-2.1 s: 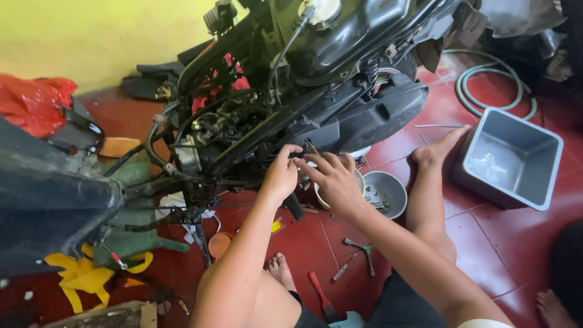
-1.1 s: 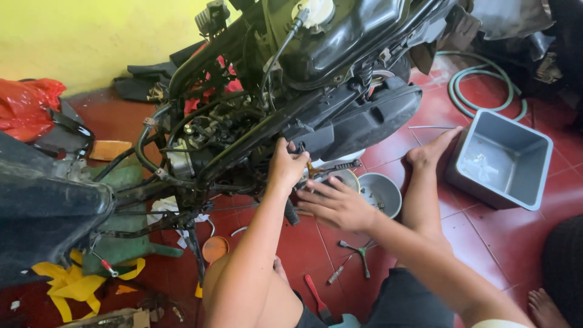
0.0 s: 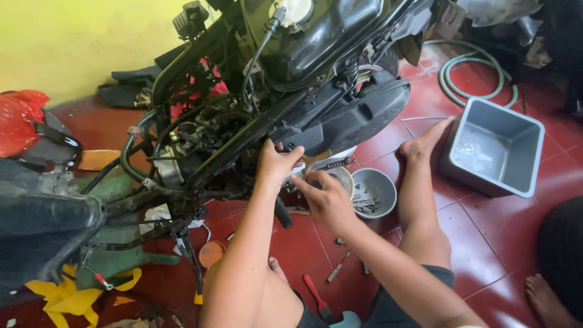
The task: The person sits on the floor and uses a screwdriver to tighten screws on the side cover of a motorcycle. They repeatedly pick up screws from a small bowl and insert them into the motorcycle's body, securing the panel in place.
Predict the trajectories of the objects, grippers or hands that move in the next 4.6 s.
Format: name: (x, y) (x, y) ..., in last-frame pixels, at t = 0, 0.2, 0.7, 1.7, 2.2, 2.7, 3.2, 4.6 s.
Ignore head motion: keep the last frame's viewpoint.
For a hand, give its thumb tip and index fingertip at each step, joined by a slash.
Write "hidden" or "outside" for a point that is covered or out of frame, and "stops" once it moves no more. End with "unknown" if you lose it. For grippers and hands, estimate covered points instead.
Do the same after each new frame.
left hand: (301, 149)/(286, 149) (296, 155)/(285, 150) (301, 154)/(285, 150) (299, 155)/(286, 150) (301, 154)/(286, 151) (300, 157)/(289, 146) (302, 161)/(288, 142) (295, 170)/(291, 166)
right hand: (307, 189)/(292, 178) (319, 182)/(325, 171) (308, 179)/(296, 171) (311, 197)/(312, 170) (309, 179)/(299, 165) (323, 178)/(310, 178) (318, 169)/(320, 166) (312, 173)/(305, 167)

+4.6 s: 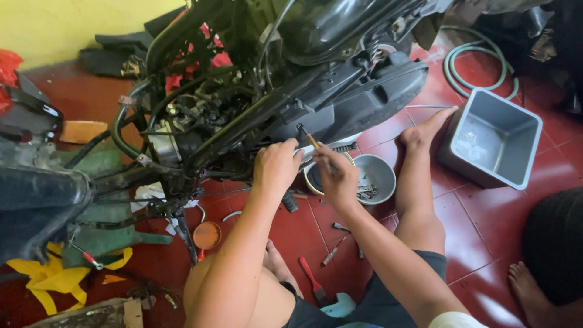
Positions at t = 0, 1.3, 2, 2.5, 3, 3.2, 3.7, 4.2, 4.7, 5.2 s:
Y-shaped brass-colored socket wrench: (317, 149) (312, 150) (311, 150) (311, 150) (307, 160) stops
left hand: (301, 153)/(296, 148) (303, 153)/(295, 148) (302, 153)/(295, 147) (302, 149)/(297, 146) (310, 133)/(300, 147) (311, 133)/(301, 143) (307, 130)/(301, 144) (316, 139)/(305, 158) stops
right hand: (321, 157)/(314, 150) (313, 164)/(307, 158) (314, 163)/(307, 157) (310, 160)/(311, 150) (317, 157)/(308, 155) (321, 155)/(309, 150) (322, 160)/(310, 165) (319, 159)/(341, 129) (318, 162)/(316, 177) (307, 168)/(312, 160)

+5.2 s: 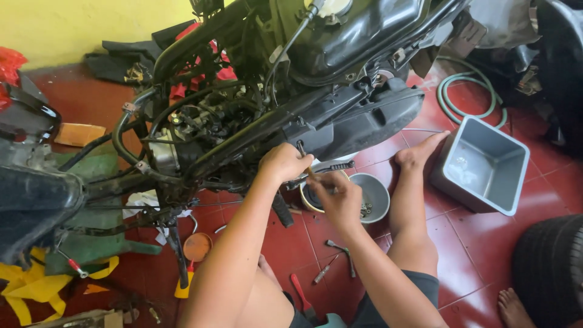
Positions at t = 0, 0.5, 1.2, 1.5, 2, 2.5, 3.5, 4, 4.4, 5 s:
right hand: (307, 184)/(312, 177) (317, 184)/(315, 183) (318, 179)/(309, 167) (328, 191)/(329, 179) (315, 181)/(313, 169) (317, 179)/(328, 168) (314, 180)/(305, 170) (314, 187)/(312, 180) (309, 184)/(299, 178) (306, 185)/(317, 168)

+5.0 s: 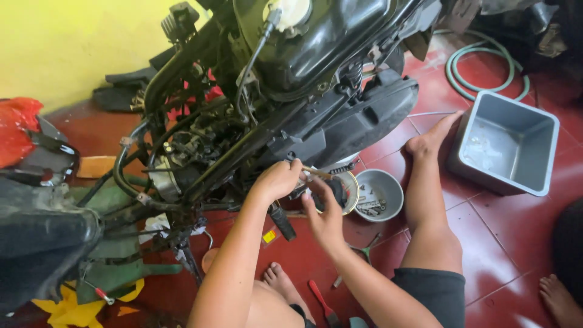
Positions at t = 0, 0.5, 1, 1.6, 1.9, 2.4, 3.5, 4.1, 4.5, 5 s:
Y-shaped brass-colored socket wrench: (310, 176) (315, 195) (330, 243) (340, 243) stops
left hand: (303, 159)/(297, 180) (315, 186)/(306, 187) (298, 182)/(288, 151) (306, 181)/(290, 153) (304, 180)/(285, 154) (303, 185)/(285, 156) stops
right hand: (302, 195)/(312, 176) (321, 200)/(314, 189) (329, 243)/(323, 243) (340, 241)/(334, 243) (339, 242)/(333, 243) (336, 243)/(332, 244) (335, 245)/(332, 247) (336, 243)/(333, 245) stops

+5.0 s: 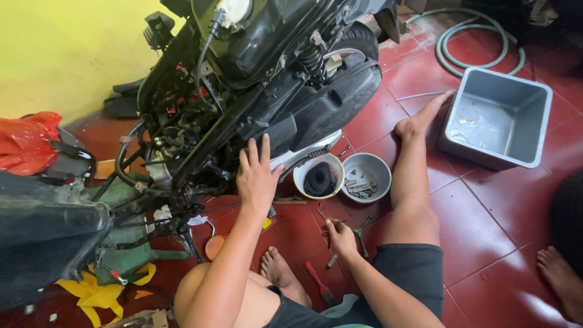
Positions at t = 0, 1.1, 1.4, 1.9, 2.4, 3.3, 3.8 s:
Y-shaped brass-colored socket wrench: (328, 223) (322, 226) (323, 222) (298, 173) (281, 160) (301, 157) (307, 151)
left hand: (281, 167)/(263, 138) (279, 171)/(262, 142) (280, 169)/(264, 137) (278, 170)/(265, 140) (270, 166)/(259, 140) (273, 165)/(244, 134) (269, 160)/(244, 137)
right hand: (325, 221)/(325, 222) (321, 225)/(322, 226) (320, 220)/(320, 223) (295, 178)/(295, 168) (279, 166)/(282, 154) (298, 147)/(304, 133) (293, 155)/(300, 125)

